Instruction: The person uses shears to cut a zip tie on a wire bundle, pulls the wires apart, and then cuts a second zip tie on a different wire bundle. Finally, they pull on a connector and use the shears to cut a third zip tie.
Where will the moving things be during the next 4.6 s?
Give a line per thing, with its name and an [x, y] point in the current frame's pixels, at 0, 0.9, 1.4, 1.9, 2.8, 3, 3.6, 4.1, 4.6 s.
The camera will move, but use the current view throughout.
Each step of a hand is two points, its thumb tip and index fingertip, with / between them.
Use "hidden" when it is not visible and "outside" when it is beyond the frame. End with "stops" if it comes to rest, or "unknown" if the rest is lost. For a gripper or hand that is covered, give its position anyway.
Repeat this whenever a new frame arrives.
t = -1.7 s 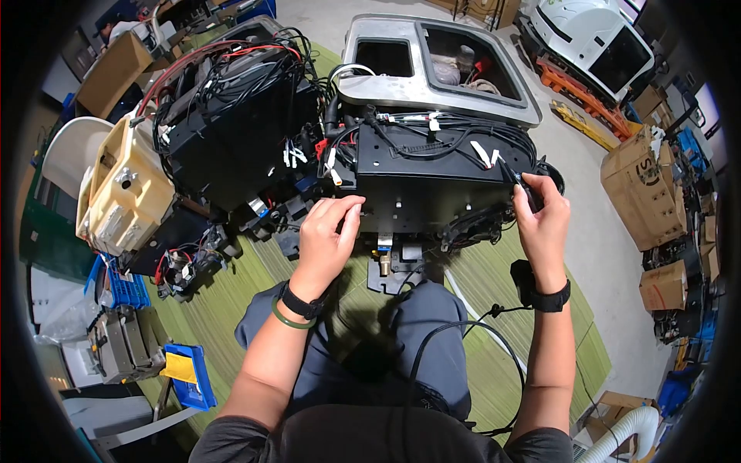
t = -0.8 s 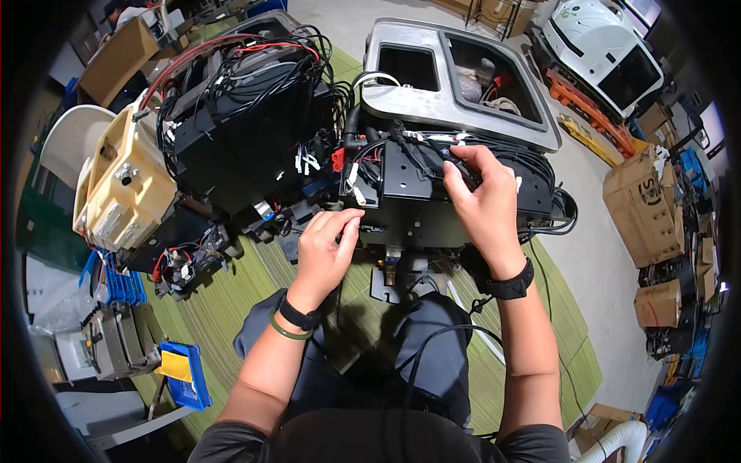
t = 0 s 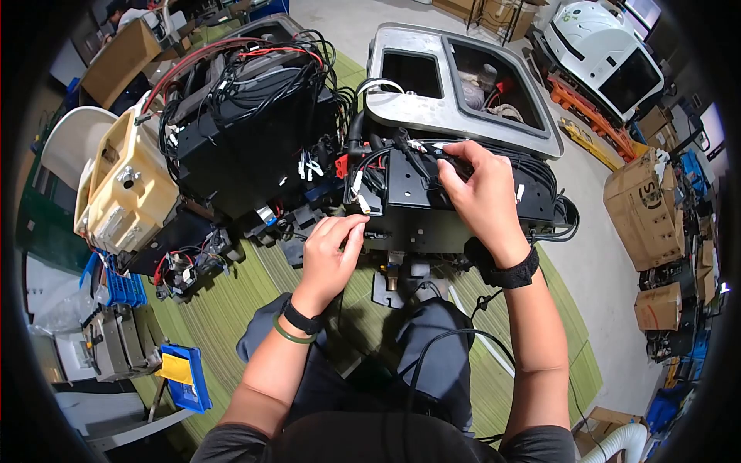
black pen-shaped precision screwdriver: [452, 163] [449, 167] [447, 166] [447, 168] [447, 167] [448, 168] [449, 171] [448, 173] [464, 198]
right hand: [443, 166]/[448, 154] [440, 172]/[446, 161] [439, 173]/[447, 162] [440, 173]/[447, 162] [440, 174]/[448, 163] [440, 176]/[447, 165] [441, 178]/[449, 167] [441, 179]/[448, 168] [463, 210]/[472, 193]

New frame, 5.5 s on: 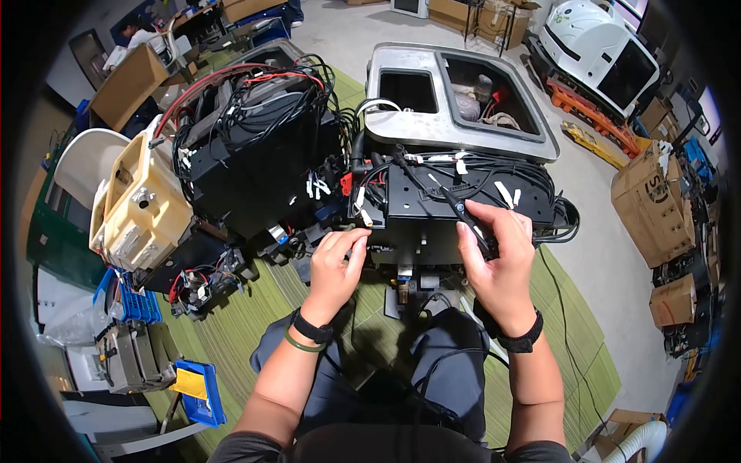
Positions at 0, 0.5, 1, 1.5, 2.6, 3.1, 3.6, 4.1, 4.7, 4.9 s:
black pen-shaped precision screwdriver: [467, 218] [454, 203] [482, 226] [486, 222] [488, 225] [498, 231] [496, 215] [513, 226] [490, 222] [486, 224]
right hand: [461, 231]/[470, 211] [449, 212]/[457, 194] [480, 237]/[487, 218] [484, 235]/[492, 216] [485, 237]/[493, 216] [493, 246]/[503, 213] [491, 229]/[500, 205] [505, 242]/[516, 211] [486, 235]/[494, 212] [483, 234]/[491, 213]

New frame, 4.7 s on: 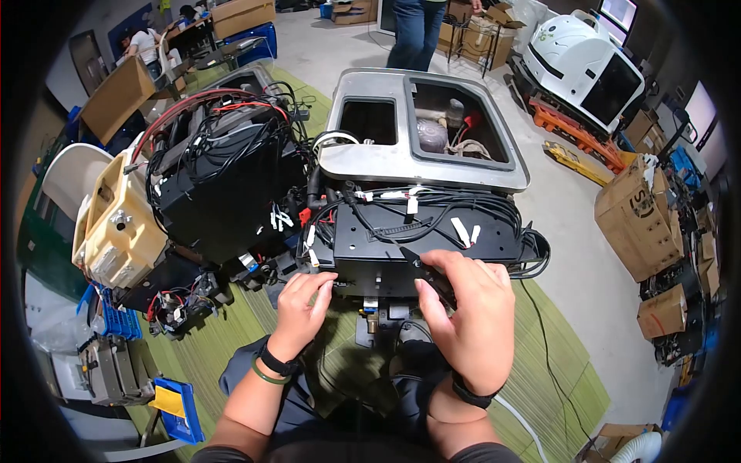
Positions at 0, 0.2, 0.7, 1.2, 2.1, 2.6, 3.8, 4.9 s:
black pen-shaped precision screwdriver: [426, 272] [423, 273] [424, 266] [428, 266] [435, 258] [454, 253] [455, 233] [437, 239]
right hand: [422, 285]/[430, 262] [420, 284]/[429, 261] [422, 279]/[429, 259] [428, 279]/[436, 258] [433, 274]/[437, 257] [454, 261]/[460, 246] [449, 238]/[454, 224] [431, 245]/[438, 234]

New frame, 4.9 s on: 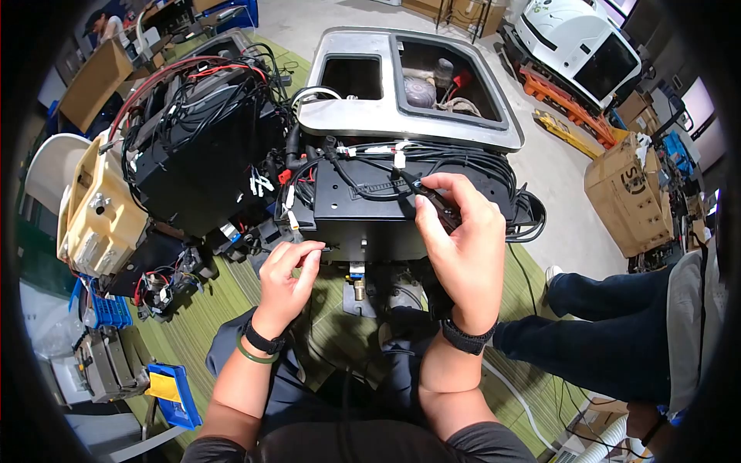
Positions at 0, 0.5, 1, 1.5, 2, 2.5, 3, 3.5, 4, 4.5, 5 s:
black pen-shaped precision screwdriver: [430, 196] [409, 201] [408, 203] [412, 205] stops
right hand: [423, 202]/[430, 190] [403, 206]/[411, 191] [401, 211]/[408, 196] [405, 216]/[411, 197] stops

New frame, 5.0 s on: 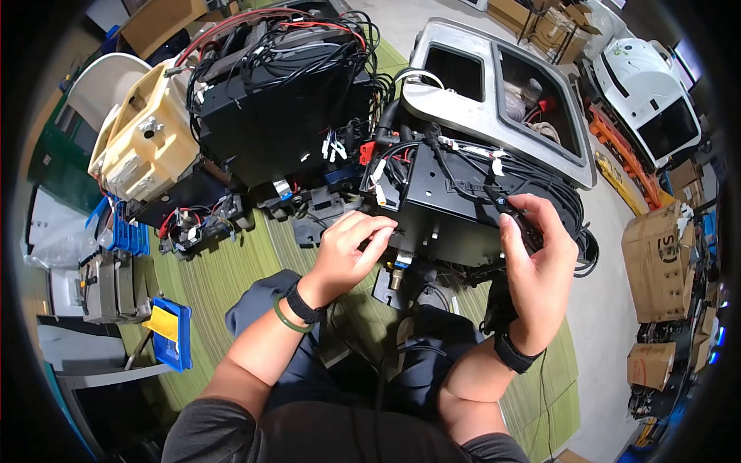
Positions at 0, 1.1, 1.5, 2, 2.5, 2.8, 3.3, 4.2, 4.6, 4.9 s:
black pen-shaped precision screwdriver: [514, 215] [553, 235] [552, 287] [594, 284] [667, 280] [651, 246] [618, 182] [545, 267] [524, 256] [549, 228]
left hand: [385, 233]/[390, 225] [239, 305]/[237, 296] [256, 328]/[253, 320] [300, 302]/[304, 293] [387, 298]/[394, 288] [403, 249]/[408, 237] [350, 232]/[355, 220] [388, 227]/[395, 220] [390, 227]/[395, 218] [377, 223]/[382, 214]
right hand: [507, 220]/[516, 206] [556, 241]/[557, 221] [546, 295]/[554, 264] [590, 288]/[600, 263] [657, 309]/[664, 283] [651, 269]/[653, 248] [623, 209]/[623, 192] [539, 261]/[552, 253] [518, 252]/[535, 243] [536, 220]/[552, 209]

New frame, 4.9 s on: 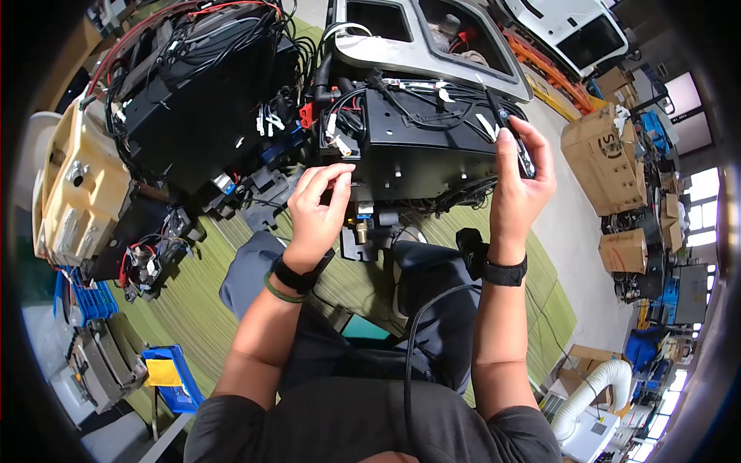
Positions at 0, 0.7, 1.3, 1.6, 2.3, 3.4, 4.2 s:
black pen-shaped precision screwdriver: [514, 138] [502, 151] [479, 169] [465, 177] [460, 178] [451, 182] [416, 165]
left hand: [345, 176]/[348, 166] [358, 184]/[361, 174] [383, 178]/[386, 168] [374, 177]/[377, 166] [377, 177]/[377, 167] [374, 178]/[380, 169] [363, 171]/[366, 161]
right hand: [501, 132]/[511, 121] [493, 148]/[503, 138] [477, 169]/[486, 159] [460, 179]/[471, 168] [455, 188]/[463, 170] [447, 191]/[454, 176] [409, 174]/[415, 158]

